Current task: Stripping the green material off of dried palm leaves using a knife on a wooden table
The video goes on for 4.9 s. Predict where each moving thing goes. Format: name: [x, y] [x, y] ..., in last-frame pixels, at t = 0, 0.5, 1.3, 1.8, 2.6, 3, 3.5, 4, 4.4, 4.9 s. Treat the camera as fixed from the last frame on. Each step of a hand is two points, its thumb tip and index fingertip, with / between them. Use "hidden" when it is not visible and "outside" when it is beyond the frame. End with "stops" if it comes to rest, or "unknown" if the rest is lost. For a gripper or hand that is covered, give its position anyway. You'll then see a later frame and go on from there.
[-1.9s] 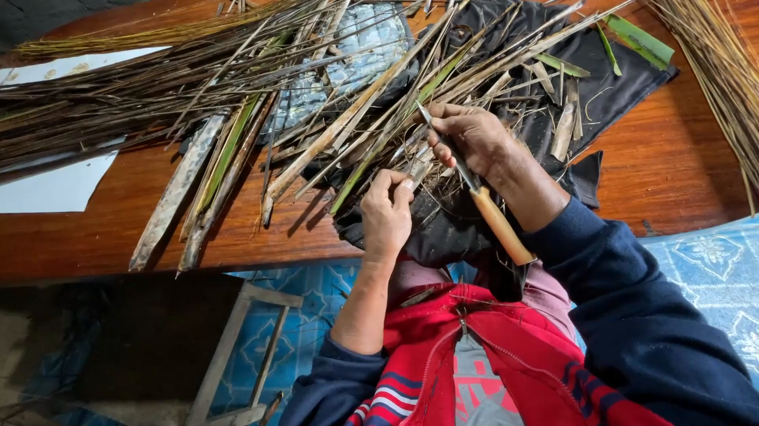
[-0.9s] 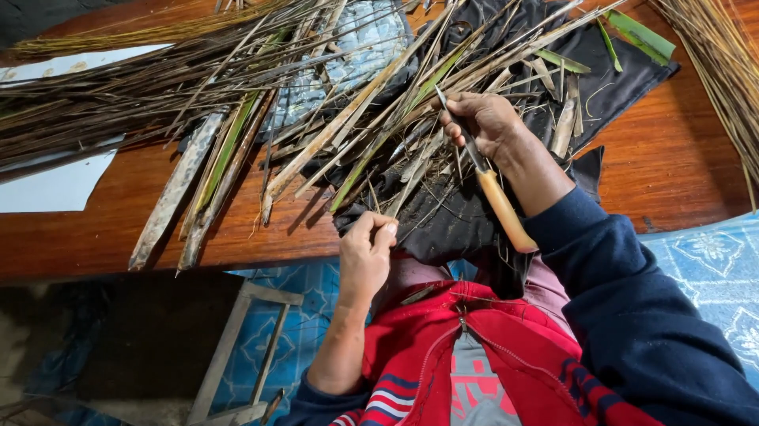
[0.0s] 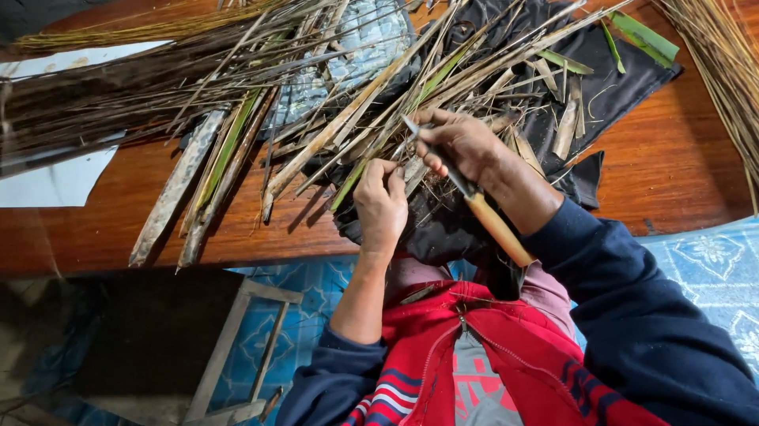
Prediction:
knife with orange handle: [470, 194] [470, 196] [476, 194] [479, 181] [461, 209] [465, 209] [463, 216] [495, 143] [469, 210] [475, 181]
thin tan palm midrib: [413, 133] [408, 137] [405, 131] [421, 124] [401, 138] [395, 144] [395, 142] [454, 122] [402, 152] [428, 135]
left hand: [392, 171]/[396, 173] [394, 165]/[392, 169] [389, 178]/[387, 177] [386, 189]/[389, 191] [385, 182]/[390, 179] [380, 175]/[386, 176] [383, 175]/[390, 175] [392, 206]/[401, 203] [391, 173]/[397, 171] [398, 188]/[401, 185]
right hand: [423, 133]/[415, 120] [422, 138]/[404, 125] [430, 133]/[412, 120] [441, 114]/[427, 106] [411, 150]/[397, 145] [415, 154]/[391, 136] [407, 165]/[389, 152] [487, 62]/[479, 51] [418, 149]/[403, 135] [442, 113]/[434, 107]

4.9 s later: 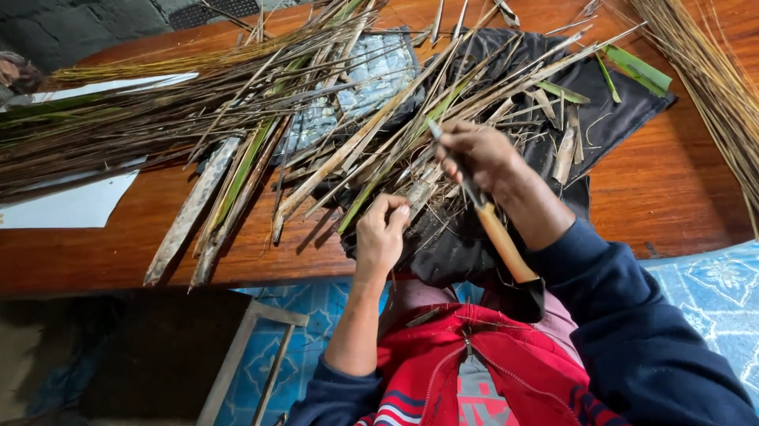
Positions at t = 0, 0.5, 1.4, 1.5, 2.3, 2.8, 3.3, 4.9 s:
knife with orange handle: [480, 204] [485, 199] [475, 207] [475, 214] [473, 206] [465, 231] [466, 201] [469, 205]
thin tan palm midrib: [434, 160] [435, 161] [302, 191] [238, 242] [322, 226] [356, 239] [310, 224] hidden
left hand: [405, 209]/[408, 207] [395, 215]/[400, 212] [319, 186]/[309, 189] [328, 184]/[319, 184] [367, 185]/[361, 186] [398, 186]/[394, 189] [337, 198]/[332, 206] outside
right hand: [447, 139]/[440, 134] [455, 134]/[451, 128] [448, 138]/[433, 128] [445, 142]/[426, 133] [445, 136]/[438, 123] [421, 171]/[401, 156] [449, 126]/[444, 121] outside

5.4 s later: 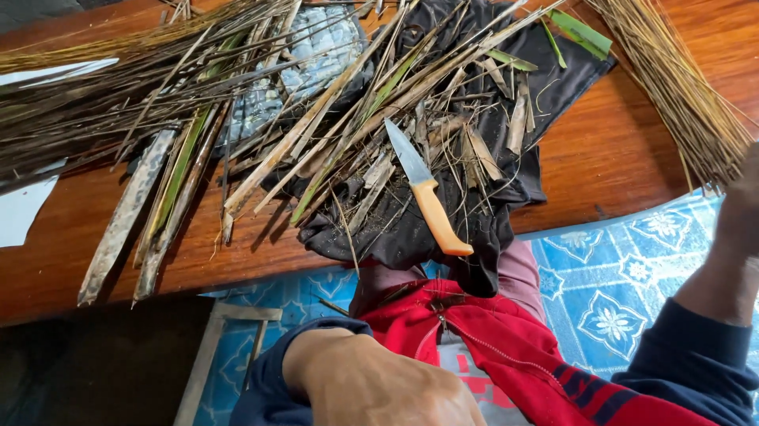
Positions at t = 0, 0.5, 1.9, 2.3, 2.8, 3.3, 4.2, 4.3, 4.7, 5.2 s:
knife with orange handle: [422, 187] [422, 187] [414, 179] [411, 146] [362, 132] [364, 87] [412, 90] [414, 90] [423, 90] [432, 87]
long green palm leaf with midrib: [190, 140] [190, 140] [190, 140] [190, 140] [190, 140] [190, 140] [183, 144] [185, 139] [181, 82] [342, 47]
long tan dried palm leaf strip: [294, 136] [294, 136] [294, 136] [308, 129] [309, 135] hidden hidden hidden hidden hidden
left hand: outside [327, 405]/[400, 410] [268, 181]/[249, 165] [293, 171]/[302, 158] [298, 190]/[294, 179] [176, 189]/[173, 192] [168, 195]/[164, 198] [166, 199]/[162, 197] [146, 208]/[135, 187] [335, 134]/[334, 108]

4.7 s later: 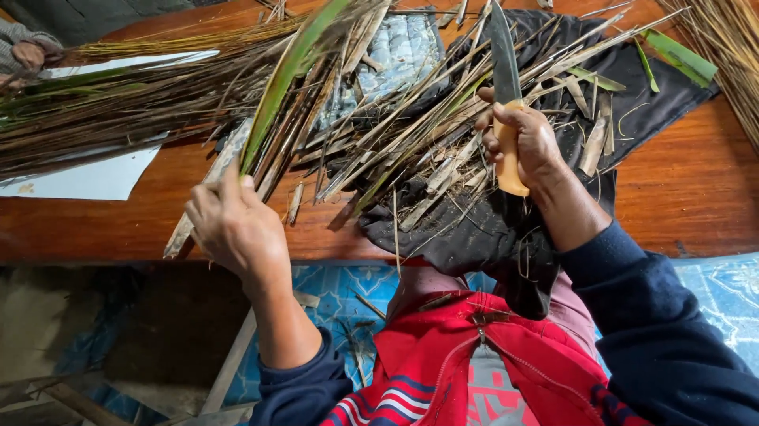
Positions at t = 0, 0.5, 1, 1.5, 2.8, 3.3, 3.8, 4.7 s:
knife with orange handle: [509, 103] [516, 102] [492, 132] [481, 147] [514, 130] [494, 152] [489, 160] [498, 150]
long green palm leaf with midrib: [285, 77] [430, 56] [448, 36] [442, 55] [459, 67] [384, 67] [408, 72] [458, 71]
left hand: [239, 183]/[234, 164] [411, 137]/[412, 112] [425, 110]/[431, 91] [448, 116]/[438, 102] [450, 126]/[446, 113] [401, 105]/[396, 92] [429, 114]/[420, 106] [452, 123]/[452, 110]
right hand: [498, 108]/[485, 96] [538, 83]/[499, 93] [493, 128]/[481, 99] [481, 137]/[468, 110] [492, 128]/[506, 104] [482, 127]/[474, 102] [476, 132]/[470, 112] [492, 120]/[493, 84]

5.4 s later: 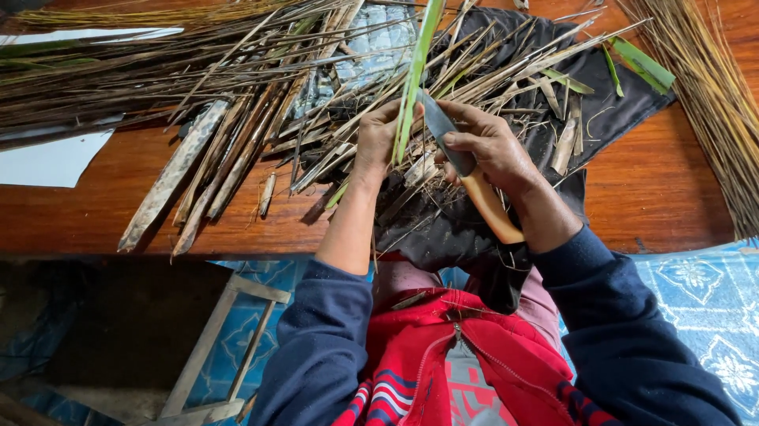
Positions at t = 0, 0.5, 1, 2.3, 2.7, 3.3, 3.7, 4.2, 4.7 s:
knife with orange handle: [467, 169] [473, 167] [496, 139] [466, 164] [463, 165] [443, 117] [453, 112] [504, 86] [512, 68]
long green palm leaf with midrib: [417, 65] [434, 66] [485, 73] [432, 40] [428, 37] [386, 31] [411, 82] [364, 143] [404, 108]
left hand: [421, 108]/[418, 100] [430, 114]/[428, 102] [435, 139]/[438, 129] [420, 119]/[421, 109] [426, 111]/[422, 116] [380, 105]/[382, 101] [367, 160]/[370, 146] [267, 231]/[272, 224] [386, 139]/[351, 109]
right hand: [445, 139]/[435, 103] [453, 134]/[445, 95] [489, 104]/[489, 73] [448, 140]/[443, 131] [441, 144]/[443, 143] [443, 144]/[447, 98] [448, 137]/[451, 94] [493, 106]/[496, 81] [504, 80]/[530, 52]

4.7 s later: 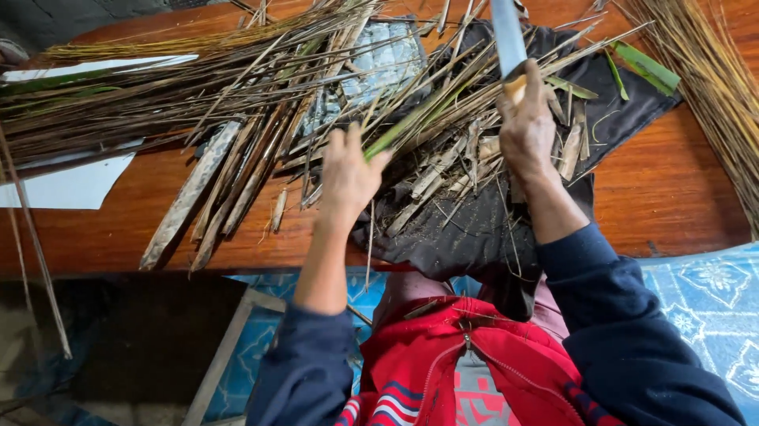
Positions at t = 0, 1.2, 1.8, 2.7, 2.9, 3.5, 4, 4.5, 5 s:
knife with orange handle: [514, 78] [449, 153] [454, 147] [464, 135] [482, 115] [445, 159] [436, 174] [439, 174] [466, 137]
long green palm leaf with midrib: [409, 121] [441, 69] [451, 71] [447, 113] [448, 135] [444, 92] [426, 91] [426, 91] [452, 141]
left hand: [392, 152]/[358, 124] [418, 130]/[424, 133] [427, 131]/[434, 131] [424, 183]/[432, 182] [417, 210]/[418, 222] [415, 180]/[423, 182] [403, 162]/[411, 163] [407, 161]/[416, 165] [422, 197]/[435, 198]
right hand: [506, 90]/[530, 62] [456, 162]/[436, 111] [459, 148]/[441, 111] [467, 134]/[457, 111] [488, 116]/[478, 92] [452, 160]/[433, 136] [440, 179]/[420, 143] [443, 178]/[420, 143] [471, 137]/[459, 108]

